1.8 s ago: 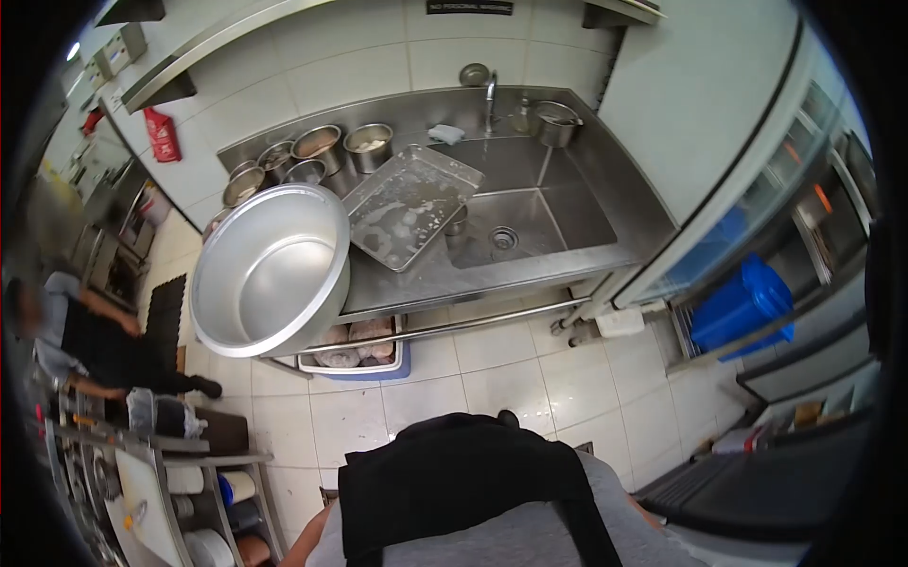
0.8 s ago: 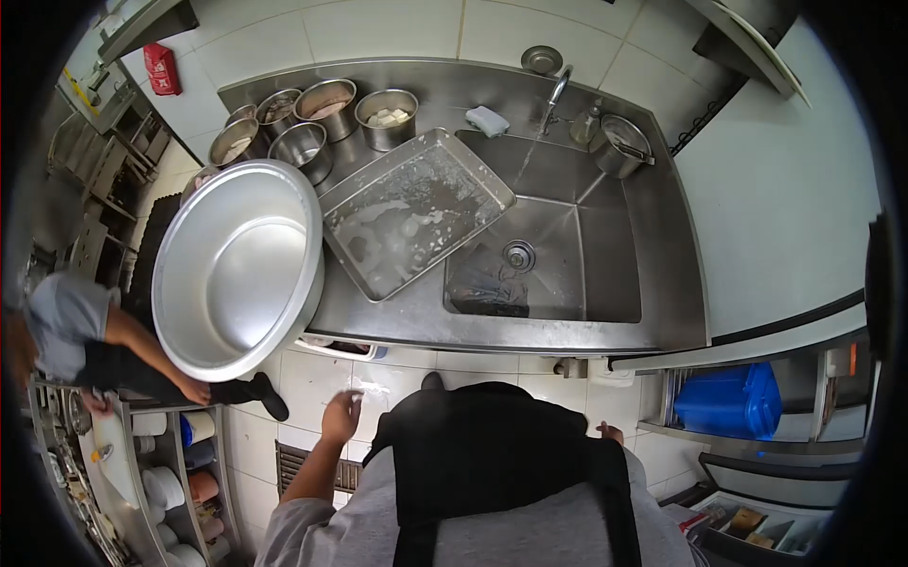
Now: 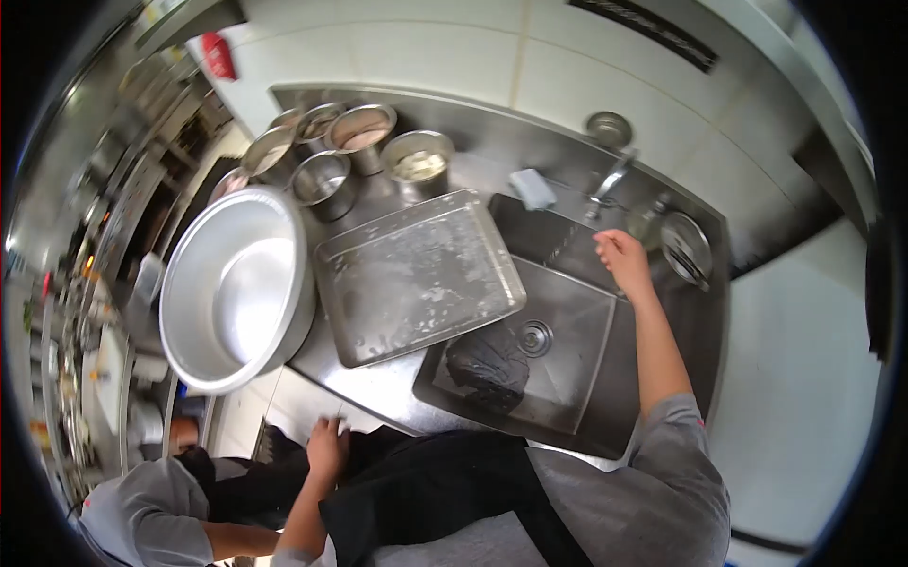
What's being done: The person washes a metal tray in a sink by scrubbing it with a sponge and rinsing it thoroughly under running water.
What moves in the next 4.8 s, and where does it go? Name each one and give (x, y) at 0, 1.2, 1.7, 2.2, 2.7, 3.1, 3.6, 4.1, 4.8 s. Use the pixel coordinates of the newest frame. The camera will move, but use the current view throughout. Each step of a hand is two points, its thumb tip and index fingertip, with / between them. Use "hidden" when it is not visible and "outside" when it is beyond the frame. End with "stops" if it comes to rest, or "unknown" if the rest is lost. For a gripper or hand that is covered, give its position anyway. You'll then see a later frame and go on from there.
rectangular metal tray: (420, 278) (462, 287) (459, 285) (456, 293) (455, 293) (457, 289) (454, 292) (455, 292) (457, 286)
pale blue sponge: (532, 189) (426, 301) (418, 285) (414, 259) (416, 240) (432, 264) (467, 251) (413, 247) (405, 264)
left hand: (345, 430)/(338, 420) (388, 310)/(376, 302) (392, 315)/(381, 305) (389, 317)/(380, 306) (388, 313)/(381, 305) (386, 313)/(381, 302) (391, 312)/(381, 301) (386, 304)/(379, 292) (387, 306)/(378, 288)
right hand: (603, 240)/(598, 239) (433, 307)/(429, 285) (420, 290)/(417, 275) (416, 269)/(418, 263) (418, 254)/(418, 247) (436, 276)/(440, 270) (468, 269)/(472, 262) (416, 262)/(421, 254) (409, 268)/(409, 255)

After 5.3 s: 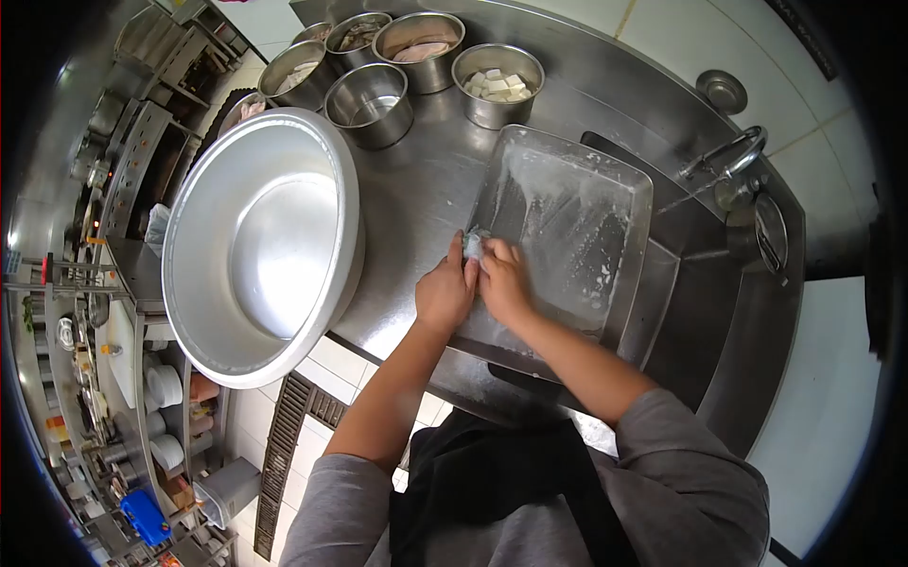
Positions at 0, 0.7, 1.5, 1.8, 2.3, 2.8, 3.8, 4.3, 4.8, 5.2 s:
rectangular metal tray: (553, 245) (552, 243) (552, 249) (549, 251) (549, 252) (547, 248) (559, 263) (558, 284) (546, 291) (546, 295)
pale blue sponge: (474, 245) (467, 260) (458, 332) (601, 335) (558, 304) (469, 239) (507, 168) (606, 190) (625, 196) (619, 200)
left hand: (470, 257)/(451, 233) (467, 251)/(456, 234) (463, 258)/(458, 238) (465, 266)/(457, 235) (463, 267)/(452, 240) (452, 252)/(460, 241) (470, 267)/(461, 260) (476, 286)/(469, 249) stops
right hand: (476, 261)/(472, 243) (473, 274)/(473, 268) (478, 347)/(473, 343) (600, 343)/(598, 335) (571, 300)/(569, 286) (475, 259)/(475, 249) (510, 183)/(507, 177) (605, 201)/(600, 192) (619, 209)/(618, 202) (616, 210)/(611, 201)

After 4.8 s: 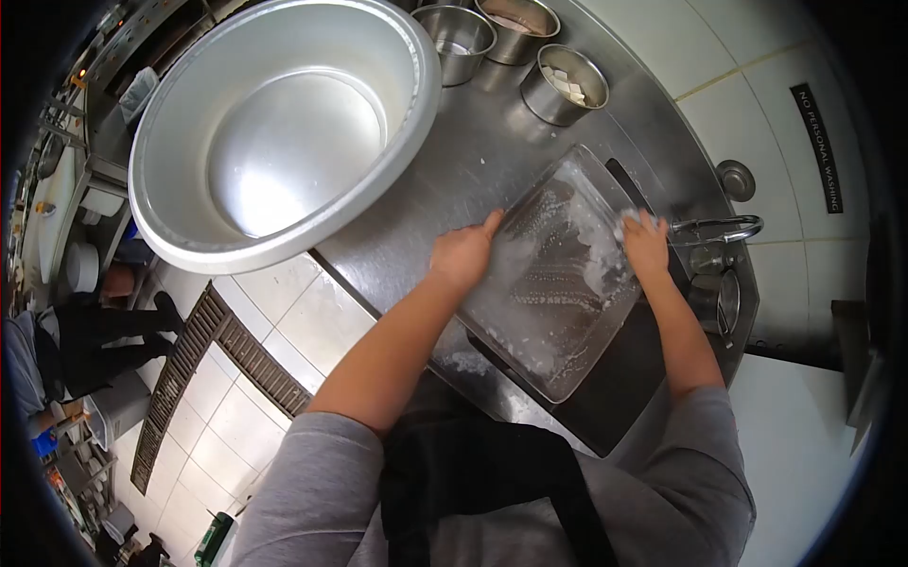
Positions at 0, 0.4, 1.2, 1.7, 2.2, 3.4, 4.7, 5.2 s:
rectangular metal tray: (556, 274) (556, 277) (560, 285) (560, 284) (562, 282) (568, 271) (570, 277) (571, 257)
pale blue sponge: (633, 223) (628, 224) (630, 276) (622, 277) (609, 293) (602, 225) hidden (502, 328)
left hand: (487, 245)/(496, 212) (486, 246)/(497, 212) (494, 242)/(503, 217) (496, 243)/(507, 218) (496, 241)/(505, 217) (493, 245)/(497, 209) (498, 244)/(502, 215) (498, 230)/(492, 212)
right hand: (625, 231)/(624, 225) (623, 230)/(620, 222) (632, 284)/(632, 281) (620, 290)/(622, 287) (611, 300)/(614, 295) (596, 242)/(595, 223) (585, 328)/(587, 323) (512, 342)/(503, 333)

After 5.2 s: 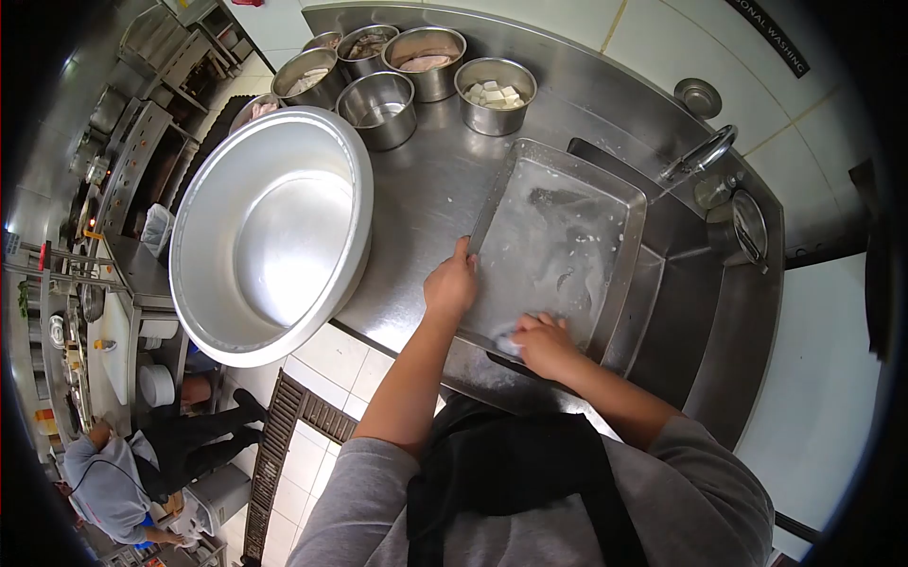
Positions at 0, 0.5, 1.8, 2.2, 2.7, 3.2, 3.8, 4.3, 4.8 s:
rectangular metal tray: (550, 255) (549, 257) (558, 274) (581, 281) (668, 332) (621, 251) (621, 247) (623, 244) (586, 312)
pale blue sponge: (509, 340) (498, 211) (642, 273) (617, 305) (694, 185) (691, 208) (653, 205) (646, 212) (641, 242)
left hand: (473, 258)/(465, 243) (473, 256)/(460, 239) (492, 375)/(498, 364) (513, 364)/(518, 358) (642, 307)/(627, 300) (583, 244)/(565, 262) (594, 243)/(582, 259) (592, 259)/(571, 274) (659, 258)/(633, 269)
right hand: (522, 350)/(513, 344) (506, 225)/(502, 223) (633, 276)/(641, 271) (612, 303)/(610, 297) (696, 198)/(705, 169) (690, 207)/(699, 193) (646, 225)/(644, 209) (648, 206)/(642, 191) (634, 228)/(634, 240)

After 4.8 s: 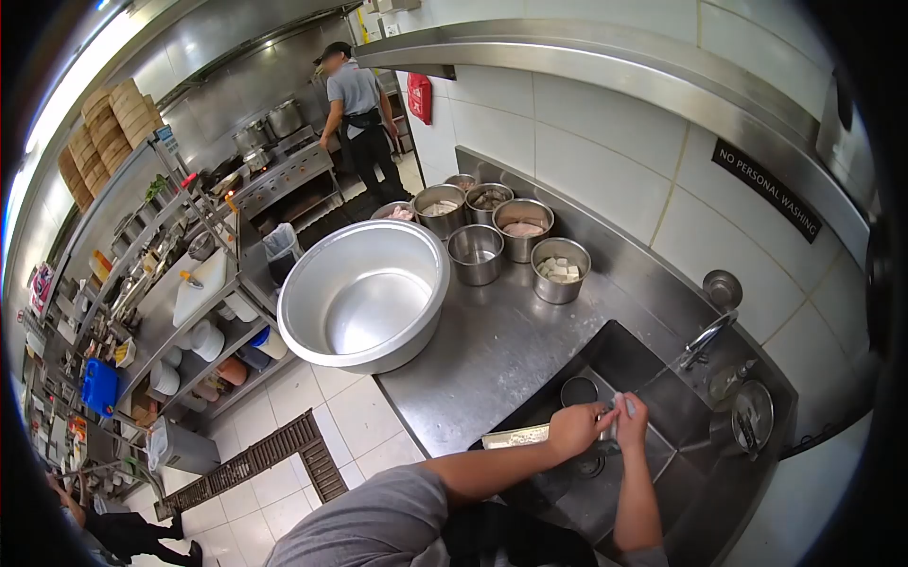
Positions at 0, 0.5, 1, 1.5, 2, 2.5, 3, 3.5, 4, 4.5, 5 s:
rectangular metal tray: (542, 437) (574, 431) (623, 453) (575, 461) (571, 460) (568, 460) (565, 463) (564, 465) (587, 473) (518, 464) (558, 465)
pale blue sponge: (623, 408) (689, 406) (732, 436) (637, 445) (651, 442) (635, 442) (620, 449) (596, 454) (666, 478) (594, 466) (607, 493)
left hand: (615, 413)/(595, 419) (583, 409)/(553, 422) (555, 436)/(540, 435) (588, 435)/(573, 451) (572, 422)/(565, 442) (556, 419)/(553, 446) (549, 419)/(550, 444) (550, 424)/(554, 448) (532, 405)/(528, 433) (584, 459)/(575, 462) (564, 458)/(557, 460)
right hand: (619, 395)/(618, 406) (685, 394)/(683, 396) (741, 408)/(739, 401) (623, 435)/(633, 438) (637, 431)/(644, 439) (630, 433)/(637, 443) (613, 442)/(625, 447) (592, 448)/(608, 448) (688, 457)/(677, 455) (586, 449)/(593, 456) (577, 500)/(603, 486)

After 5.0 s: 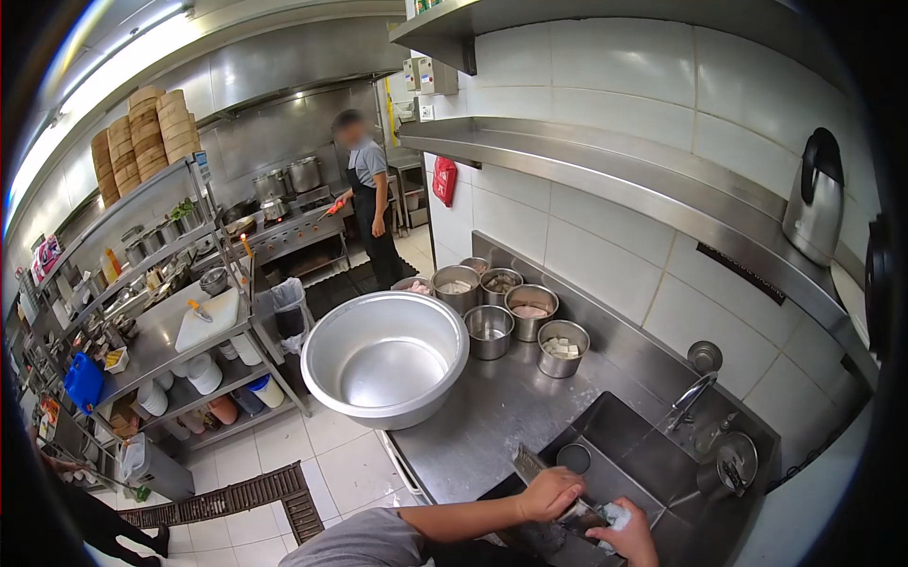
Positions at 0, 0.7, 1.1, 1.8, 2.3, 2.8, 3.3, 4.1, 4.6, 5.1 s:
rectangular metal tray: (570, 499) (521, 463) (527, 472) stops
pale blue sponge: (613, 520) (486, 511) (494, 476) (472, 446) (448, 492) (531, 530) (505, 518) (453, 493) (457, 493) (549, 541)
left hand: (576, 490)/(569, 494) (450, 468)/(451, 438) (466, 447)/(465, 428) (460, 433)/(468, 433) (466, 446)/(468, 432) stops
right hand: (588, 527)/(608, 515) (491, 521)/(484, 516) (495, 476)/(497, 466) (466, 451)/(470, 451) (447, 484)/(449, 483) (524, 539)/(528, 523) (500, 525)/(499, 514) (460, 505)/(460, 496) (457, 514)/(459, 492) (555, 550)/(552, 532)

